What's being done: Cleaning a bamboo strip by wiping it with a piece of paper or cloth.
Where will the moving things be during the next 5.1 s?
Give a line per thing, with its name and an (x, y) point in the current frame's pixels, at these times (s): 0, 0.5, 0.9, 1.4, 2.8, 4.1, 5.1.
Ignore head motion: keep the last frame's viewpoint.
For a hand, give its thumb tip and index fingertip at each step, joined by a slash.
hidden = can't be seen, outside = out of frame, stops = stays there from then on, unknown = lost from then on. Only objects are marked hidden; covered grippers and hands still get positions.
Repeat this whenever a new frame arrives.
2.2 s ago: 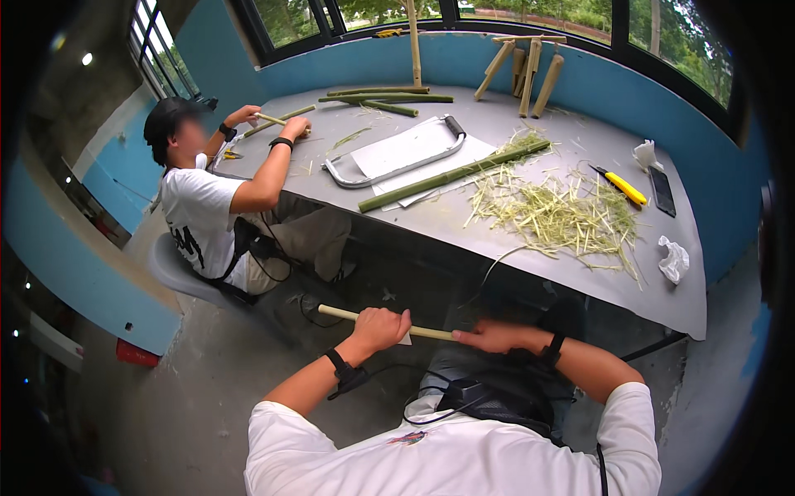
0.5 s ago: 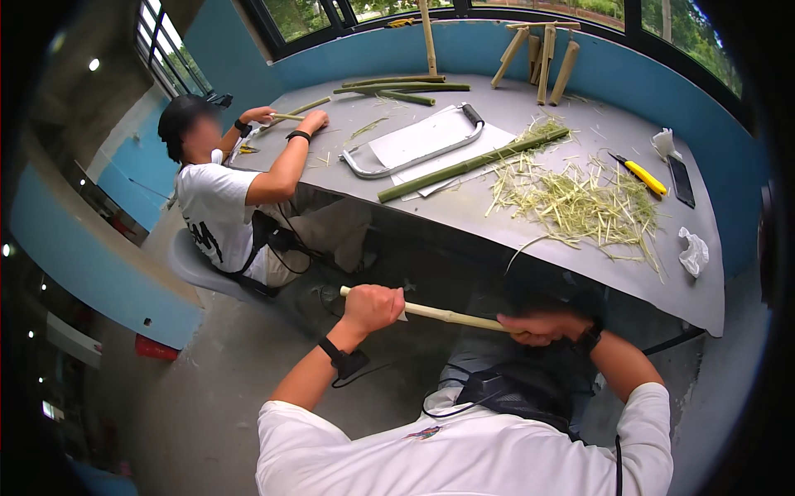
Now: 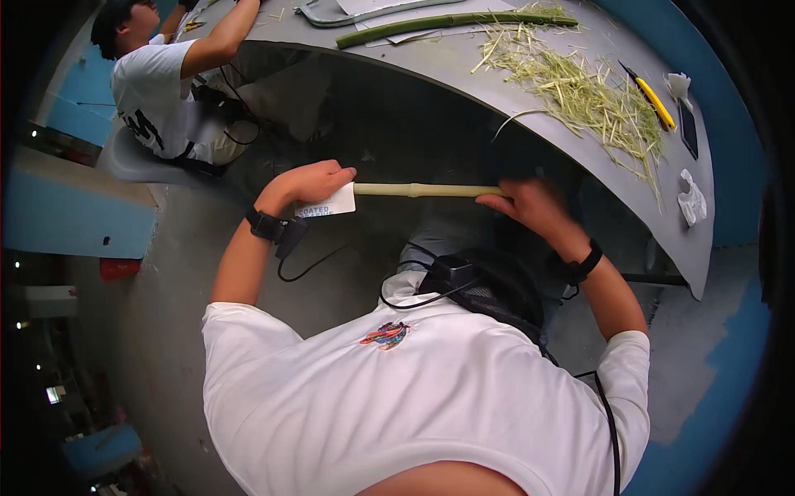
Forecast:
pale peeled bamboo stick: (416, 190) (416, 180) (397, 183) (406, 181) (411, 179) (380, 179) (395, 189)
small white piece of sandpaper: (330, 202) (344, 187) (357, 189) (332, 199) (344, 198) (374, 191) (344, 202)
left hand: (354, 173)/(335, 192) (351, 169)/(343, 171) (360, 166)/(343, 178) (341, 171)/(331, 179) (341, 169)/(330, 180) (365, 170)/(355, 180) (342, 175)/(331, 193)
right hand: (482, 202)/(509, 203) (471, 200)/(496, 207) (465, 193)/(485, 200) (466, 188)/(481, 184) (471, 180)/(484, 179) (445, 191)/(454, 184) (449, 192)/(470, 197)

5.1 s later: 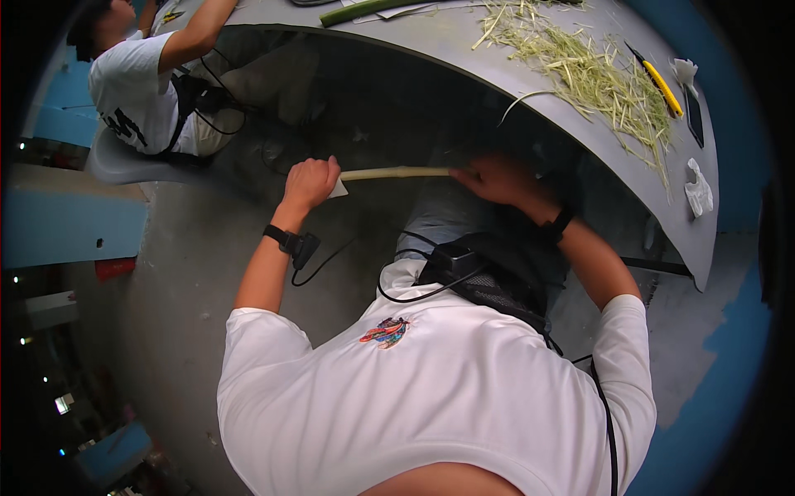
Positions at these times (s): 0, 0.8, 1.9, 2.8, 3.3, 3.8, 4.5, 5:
pale peeled bamboo stick: (393, 172) (384, 174) (420, 172) (417, 162) (382, 171) (381, 170) (388, 171) (416, 173)
small white piece of sandpaper: (338, 187) (379, 186) (346, 186) (341, 178) (377, 183) (375, 182) (384, 185) (344, 194)
left hand: (336, 158)/(324, 177) (372, 164)/(358, 174) (344, 158)/(332, 176) (346, 158)/(337, 164) (372, 160)/(360, 167) (373, 161)/(366, 160) (383, 163)/(374, 165) (348, 162)/(339, 173)
right hand: (452, 177)/(473, 181) (436, 183)/(454, 185) (477, 176)/(501, 188) (472, 175)/(485, 169) (439, 184)/(453, 180) (437, 179)/(455, 175) (450, 180)/(461, 172) (478, 182)/(491, 176)

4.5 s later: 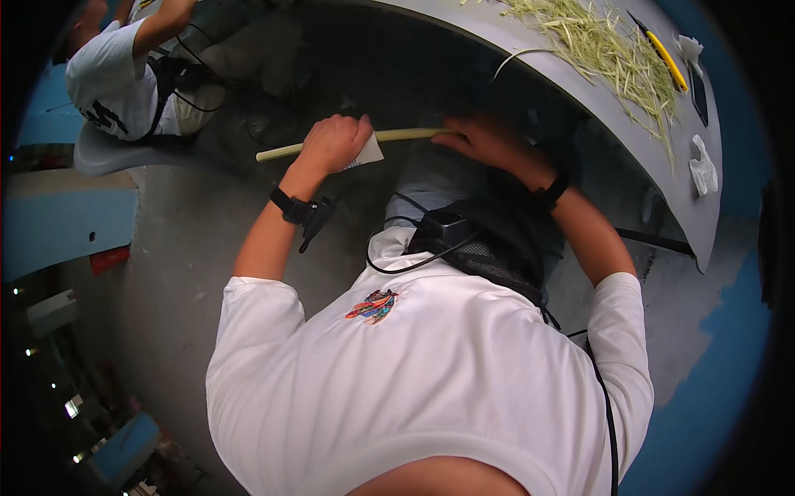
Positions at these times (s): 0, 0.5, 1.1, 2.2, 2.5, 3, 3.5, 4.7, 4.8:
pale peeled bamboo stick: (371, 136) (402, 138) (406, 143) (379, 142) (414, 135) (385, 141) (414, 135) (391, 132) (393, 139)
small white piece of sandpaper: (368, 151) (327, 163) (319, 172) (361, 161) (322, 165) (373, 159) (320, 162) (372, 149) (362, 157)
left hand: (366, 128)/(357, 131) (330, 129)/(321, 142) (327, 140)/(318, 150) (354, 129)/(341, 143) (337, 138)/(330, 146) (369, 133)/(361, 136) (322, 131)/(315, 143) (371, 126)/(361, 126) (367, 134)/(359, 132)
right hand: (438, 143)/(450, 134) (469, 145)/(482, 139) (472, 145)/(485, 141) (448, 148)/(467, 146) (469, 144)/(476, 137) (446, 145)/(460, 133) (492, 137)/(496, 124) (449, 148)/(462, 142) (452, 155)/(470, 148)

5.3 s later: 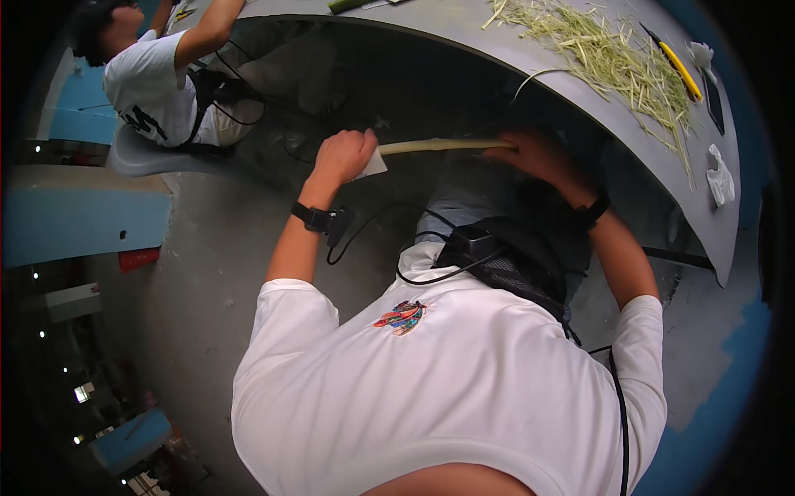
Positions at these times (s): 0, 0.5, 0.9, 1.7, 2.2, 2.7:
pale peeled bamboo stick: (430, 145) (412, 150) (420, 152) (435, 150) (426, 148) (448, 140)
small white piece of sandpaper: (374, 164) (394, 168) (386, 173) (381, 168) (413, 165) (380, 159)
left hand: (380, 139)/(370, 146) (385, 142)/(377, 146) (384, 148)/(377, 157) (391, 136)/(375, 151) (405, 140)/(392, 150) (392, 132)/(378, 143)
right hand: (480, 157)/(492, 149) (482, 154)/(493, 146) (484, 152)/(493, 142) (490, 159)/(510, 161) (491, 157)/(510, 156) (502, 152)/(516, 149)

